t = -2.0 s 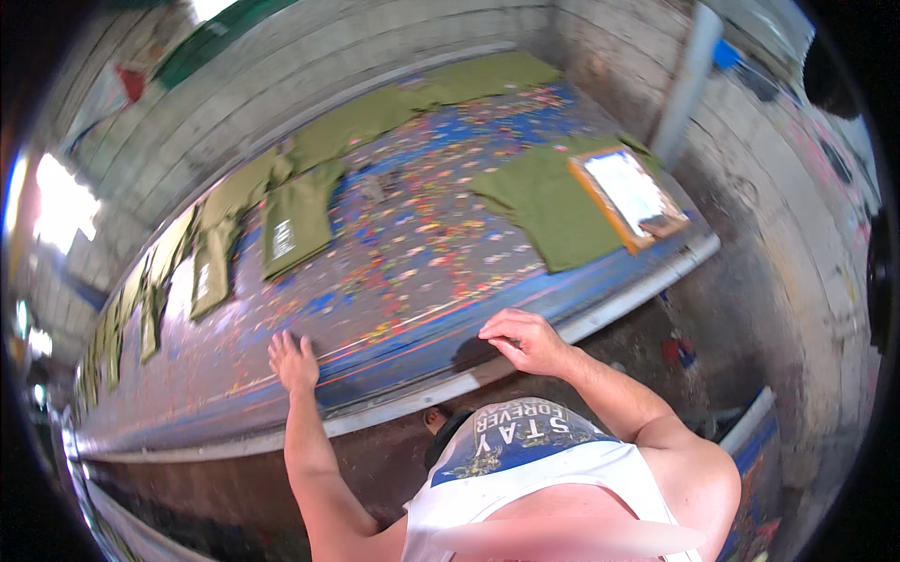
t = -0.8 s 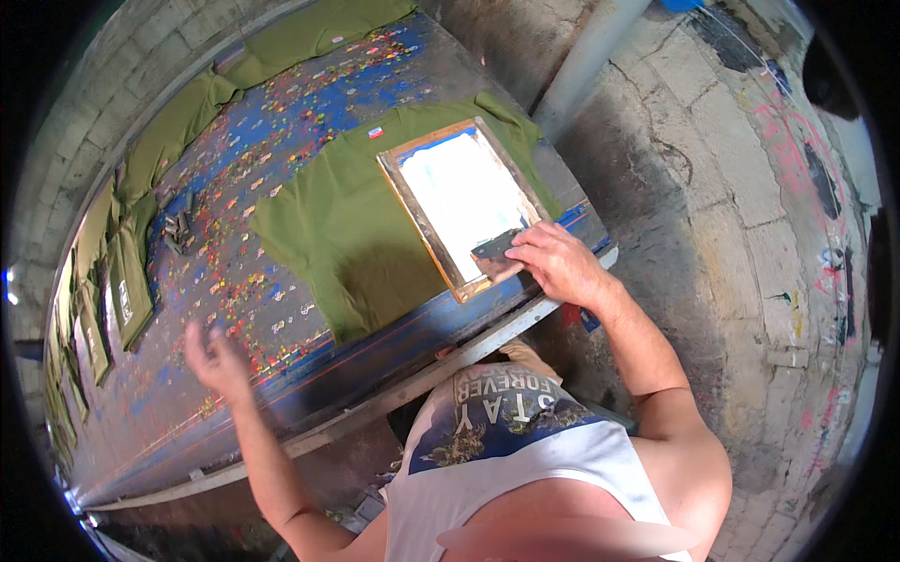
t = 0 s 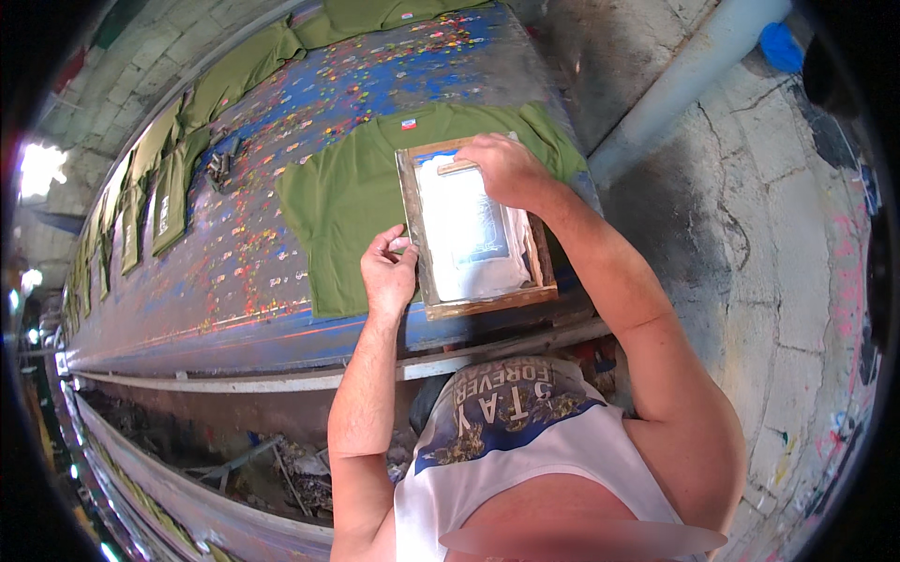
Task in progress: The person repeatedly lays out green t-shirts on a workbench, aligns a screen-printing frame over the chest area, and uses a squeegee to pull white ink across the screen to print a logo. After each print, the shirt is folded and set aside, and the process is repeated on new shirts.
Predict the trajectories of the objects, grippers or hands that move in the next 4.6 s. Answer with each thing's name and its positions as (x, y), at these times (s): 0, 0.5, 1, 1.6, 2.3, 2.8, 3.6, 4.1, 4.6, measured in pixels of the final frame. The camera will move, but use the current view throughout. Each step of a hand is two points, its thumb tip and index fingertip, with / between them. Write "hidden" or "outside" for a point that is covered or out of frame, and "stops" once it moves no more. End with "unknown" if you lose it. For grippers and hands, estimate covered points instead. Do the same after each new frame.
wooden screen-printing frame: (474, 228) (471, 223) (473, 224) (470, 227) (468, 218) (461, 214) (230, 352) (238, 353) (241, 354)
small paint-stained squeegee: (458, 164) (487, 283) (470, 225) (457, 164) (483, 293) (487, 309) (261, 364) (264, 353) (258, 359)
green t-shirt: (387, 204) (387, 204) (387, 204) (387, 204) (387, 204) (387, 204) (387, 204) (387, 204) (450, 211)
left hand: (412, 247)/(400, 228) (409, 246)/(398, 230) (411, 247)/(402, 231) (406, 248)/(400, 229) (422, 255)/(407, 228) (420, 267)/(416, 251) (245, 390)/(226, 395) (241, 388)/(229, 388) (241, 365)/(220, 365)
right hand: (485, 166)/(459, 157) (508, 279)/(486, 275) (494, 227)/(475, 222) (480, 162)/(458, 154) (500, 305)/(481, 294) (537, 263)/(537, 237) (501, 286)/(493, 258) (595, 244)/(602, 247) (576, 255)/(590, 257)

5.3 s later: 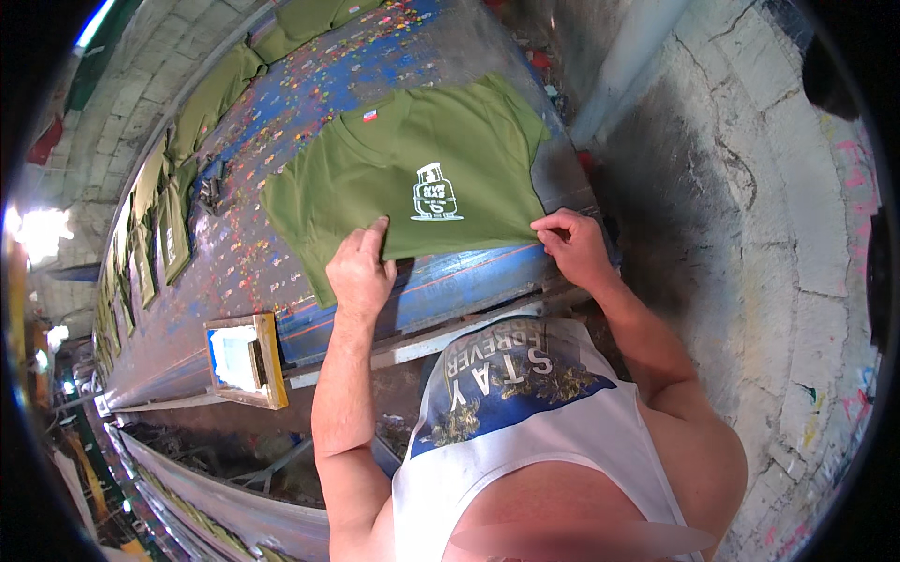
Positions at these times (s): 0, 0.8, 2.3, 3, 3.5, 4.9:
small paint-stained squeegee: (257, 362) (257, 362) (257, 362) (257, 362) (257, 362) (280, 344)
green t-shirt: (411, 178) (402, 191) (362, 133) (335, 43) (352, 63) (356, 66)
left hand: (381, 256)/(382, 222) (404, 283)/(409, 254) (211, 93)/(215, 92) (293, 109)/(286, 100) (321, 155)/(310, 144) (283, 392)/(280, 386)
right hand: (539, 232)/(533, 226) (524, 263)/(527, 254) outside (392, 38)/(386, 44) (427, 106)/(418, 104) (486, 171)/(477, 160)

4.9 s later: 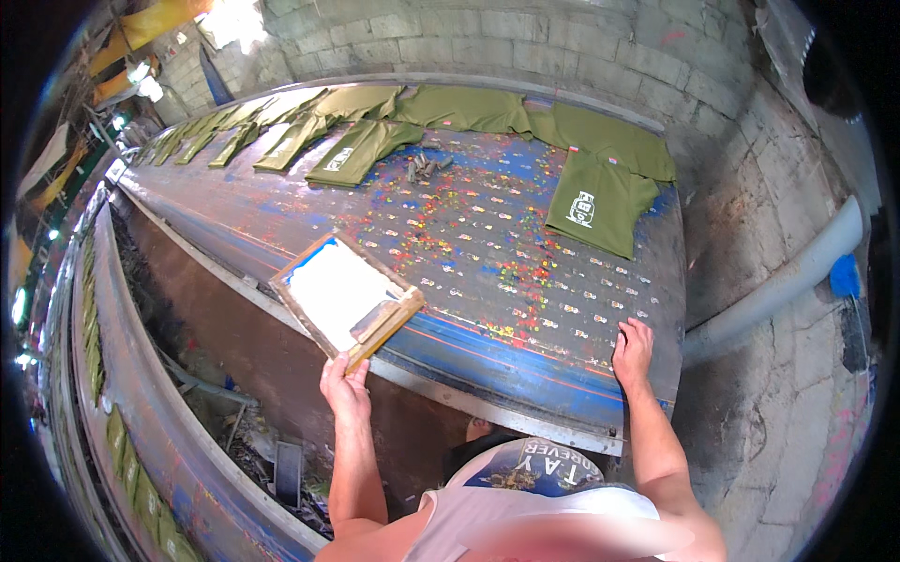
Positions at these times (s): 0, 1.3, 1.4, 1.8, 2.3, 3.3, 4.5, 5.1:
wooden screen-printing frame: (346, 298) (682, 431) (684, 429) (711, 428) (697, 461) (702, 262) (674, 161) (673, 136)
small paint-stained squeegee: (374, 320) (647, 452) (651, 449) (681, 439) (680, 443) (696, 312) (687, 228) (684, 200)
left hand: (340, 354)/(339, 348) (610, 484)/(584, 458) (614, 482)/(586, 460) (614, 490)/(609, 469) (616, 495)/(606, 474) (663, 382)/(647, 371) (660, 280)/(641, 278) (657, 236)/(645, 237)
right hand: (621, 336)/(622, 325) (674, 394)/(641, 375) (671, 391)/(636, 373) (686, 382)/(643, 380) (682, 386)/(639, 387) (657, 262)/(629, 281) (652, 191)/(632, 203) (657, 166)/(639, 176)

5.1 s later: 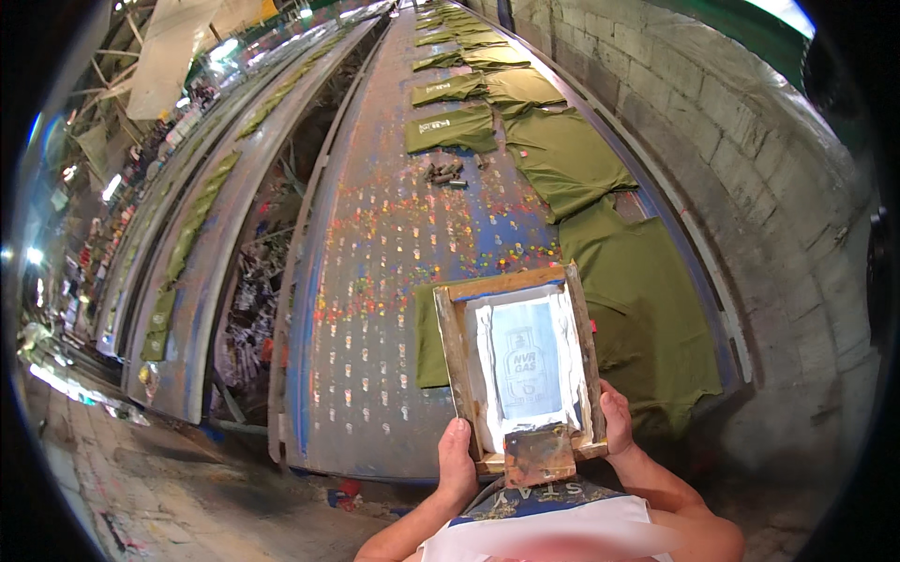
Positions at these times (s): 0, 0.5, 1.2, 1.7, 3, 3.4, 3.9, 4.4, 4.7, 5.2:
wooden screen-printing frame: (520, 365) (532, 364) (705, 350) (736, 343) (704, 435) (694, 429) (657, 294) (644, 288) stops
small paint-stained squeegee: (539, 455) (541, 454) (715, 424) (745, 411) (751, 423) (743, 408) (699, 277) (684, 275) stops
left hand: (459, 421)/(475, 412) (469, 415)/(487, 407) (662, 399)/(668, 397) (703, 383)/(704, 376) (723, 469)/(697, 486) (723, 461)/(700, 491) (688, 320)/(673, 343) (675, 312)/(667, 313) stops
right hand: (601, 396)/(579, 377) (612, 395)/(592, 379) (754, 367)/(735, 359) (780, 357)/(760, 354) (738, 382)/(713, 386) (723, 375)/(697, 386) (661, 243)/(640, 251) (648, 244)/(634, 246) (647, 246)/(634, 247) (651, 240)/(637, 240)

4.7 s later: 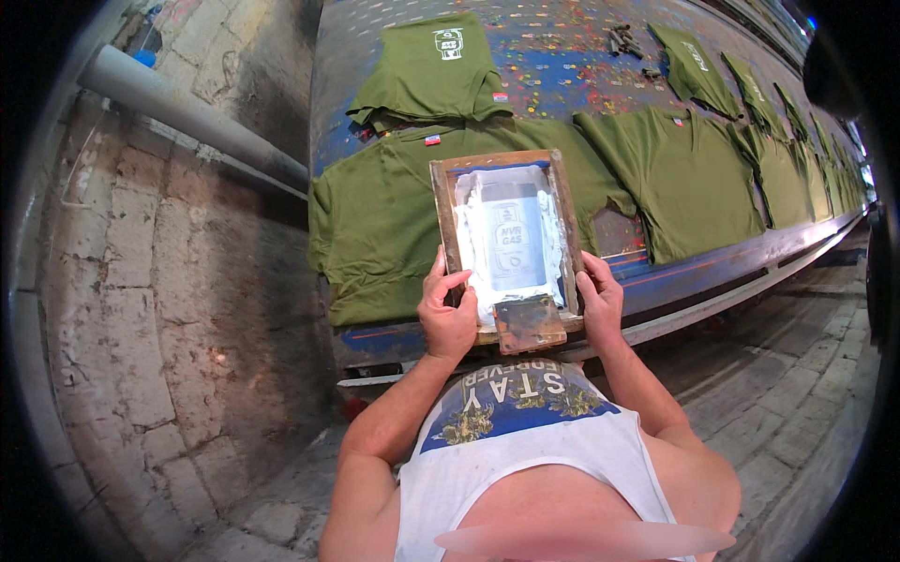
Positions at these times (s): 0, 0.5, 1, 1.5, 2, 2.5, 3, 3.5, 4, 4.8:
small paint-stained squeegee: (529, 323) (534, 327) (526, 322) (526, 323) (525, 322) (523, 323) (522, 315) (526, 319) (504, 220) (514, 297)
left hand: (470, 287)/(468, 273) (477, 285)/(473, 270) (468, 282)/(464, 273) (468, 283)/(464, 278) (464, 281)/(460, 276) (463, 281)/(459, 277) (462, 277)/(451, 263) (452, 259)/(430, 231) stops
right hand: (581, 275)/(579, 253) (587, 279)/(587, 255) (574, 277)/(575, 252) (574, 278)/(575, 253) (572, 278)/(575, 252) (575, 278)/(573, 251) (542, 342)/(530, 319) (544, 339)/(528, 316) (524, 235)/(504, 217) (535, 306)/(510, 292)

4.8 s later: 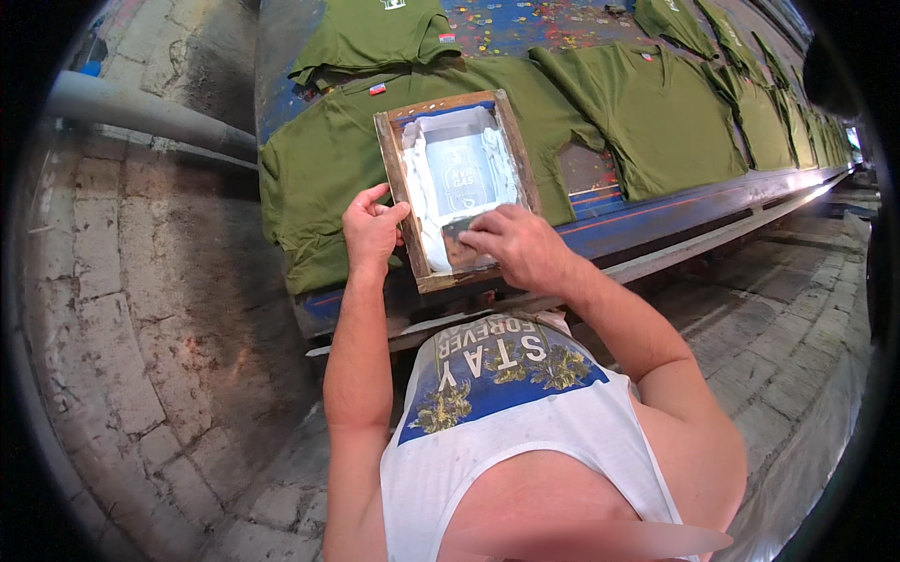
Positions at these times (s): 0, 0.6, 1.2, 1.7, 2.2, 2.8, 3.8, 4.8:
small paint-stained squeegee: (472, 242) (480, 245) (456, 159) (466, 218) (449, 130) (467, 207) (476, 259) (495, 278)
left hand: (406, 204)/(388, 187) (411, 194)/(398, 179) (404, 195)/(393, 187) (394, 198)/(385, 191) (392, 196)/(383, 189) (386, 200)/(375, 194) (397, 213)/(379, 197) (415, 229)/(405, 213)
right hand: (496, 249)/(468, 236) (514, 254)/(491, 235) (488, 164)/(461, 148) (496, 229)/(466, 214) (474, 141)/(452, 133) (491, 205)/(471, 199) (503, 273)/(473, 260) (549, 221)/(542, 180)

